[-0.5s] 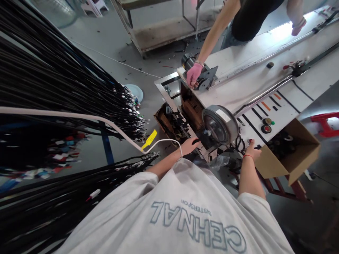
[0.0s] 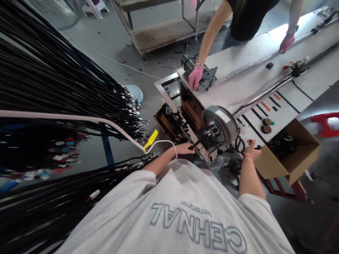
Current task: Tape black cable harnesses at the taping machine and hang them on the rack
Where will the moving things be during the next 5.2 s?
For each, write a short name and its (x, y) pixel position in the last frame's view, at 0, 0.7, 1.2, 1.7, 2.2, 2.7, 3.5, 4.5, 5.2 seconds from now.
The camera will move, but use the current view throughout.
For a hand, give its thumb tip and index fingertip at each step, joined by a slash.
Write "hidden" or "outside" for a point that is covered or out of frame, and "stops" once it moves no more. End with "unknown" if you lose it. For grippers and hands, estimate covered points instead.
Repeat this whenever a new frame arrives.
black cable harness: (198, 143) (186, 147) (188, 143) (195, 141) (200, 135) (204, 139) (197, 140) (199, 141) (199, 139)
left hand: (194, 152)/(193, 152) (172, 155)/(169, 156) (178, 149)/(177, 152) (194, 143)/(192, 147) (201, 137)/(202, 137) (201, 138)/(199, 145) (196, 146)/(193, 149) (199, 147)/(196, 149) (199, 143)/(196, 146)

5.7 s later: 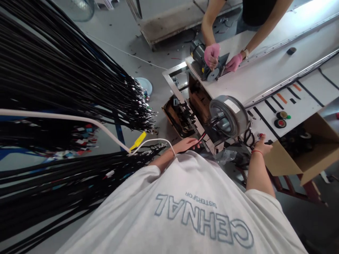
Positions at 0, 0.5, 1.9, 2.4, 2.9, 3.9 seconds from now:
black cable harness: (202, 138) (200, 135) (206, 137) (205, 135) (205, 133) (207, 132)
left hand: (199, 141)/(200, 145) (201, 140)/(200, 144) (205, 141)/(205, 145) (202, 140)/(203, 144) (201, 137)/(198, 145) (203, 134)/(203, 141)

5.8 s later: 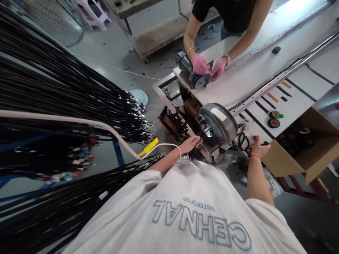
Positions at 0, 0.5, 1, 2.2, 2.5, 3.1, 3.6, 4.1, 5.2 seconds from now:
black cable harness: (201, 138) (202, 135) hidden (209, 131) (208, 133) (197, 120) (198, 125) (200, 135) (178, 151)
black-handled scissors: (243, 139) (243, 139) (243, 139) (243, 139) (242, 142) (207, 144) (245, 141) (247, 143) (247, 143)
right hand: (256, 136)/(266, 142) (257, 132)/(272, 133) unknown

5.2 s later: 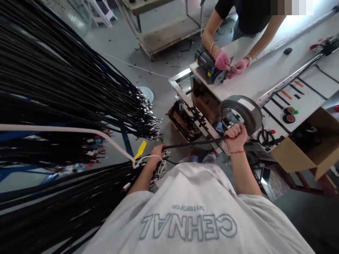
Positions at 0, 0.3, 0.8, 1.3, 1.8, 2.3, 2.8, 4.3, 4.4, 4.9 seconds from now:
black cable harness: (199, 143) (203, 150) (209, 147) (208, 146) (204, 142) (205, 138) (202, 148) (209, 133) (209, 134) (212, 136)
left hand: (161, 152)/(167, 147) (190, 148)/(194, 151) (194, 149)/(188, 159) (221, 135)/(221, 141) (191, 151)/(195, 151) (194, 147)/(195, 146) (193, 152)/(185, 165) (203, 138)/(205, 139) (205, 138)/(205, 141) (212, 141)/(212, 143)
right hand: (241, 123)/(240, 132) (234, 128)/(231, 140) (236, 125)/(237, 135) (199, 153)/(201, 154) (235, 116)/(237, 119) (232, 118)/(231, 124) (229, 117)/(227, 131) (211, 133)/(209, 131) (211, 133)/(209, 131) (219, 129)/(217, 129)

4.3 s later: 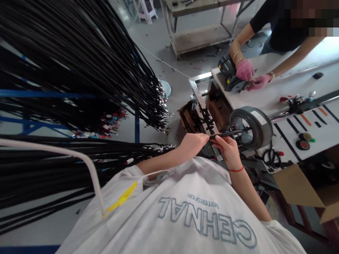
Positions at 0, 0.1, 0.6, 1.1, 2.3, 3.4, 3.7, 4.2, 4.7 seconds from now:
black cable harness: (215, 136) (214, 137) (217, 139) (227, 140) (229, 138) (222, 131) (222, 130) (231, 139) (235, 137)
left hand: (208, 139)/(209, 141) (209, 140)/(209, 143) (215, 143)/(215, 145) (229, 136)/(226, 150) (223, 142)/(220, 144) (220, 126)/(215, 139) (220, 128)/(215, 140) (232, 147)/(233, 151) (234, 146)/(240, 146)
right hand: (216, 137)/(215, 135) (216, 137)/(215, 135) (225, 134)/(224, 134) (236, 133)/(230, 135) (235, 134)/(231, 135) (234, 126)/(228, 129) (231, 120)/(224, 128) (240, 128)/(231, 134) (264, 155)/(272, 154)

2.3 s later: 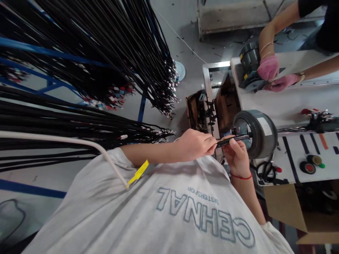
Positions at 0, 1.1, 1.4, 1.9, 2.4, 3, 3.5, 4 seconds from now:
black cable harness: (222, 143) (218, 132) (217, 131) (225, 143) (229, 143) (238, 152) (236, 155) (238, 156)
black-handled scissors: (268, 170) (268, 170) (268, 170) (268, 170) (268, 166) (247, 205) (219, 188) (218, 187)
left hand: (214, 144)/(211, 146) (217, 126)/(207, 139) (217, 129)/(207, 140) (223, 152)/(223, 156) (224, 152)/(232, 153) (230, 167)/(247, 155) (229, 171)/(248, 158) (230, 174)/(250, 160)
right hand: (230, 140)/(226, 140) (231, 130)/(224, 132) (230, 123)/(220, 129) (238, 135)/(227, 138) (260, 168)/(269, 169) (248, 193)/(240, 191) (223, 194)/(207, 191) (221, 190)/(204, 182)

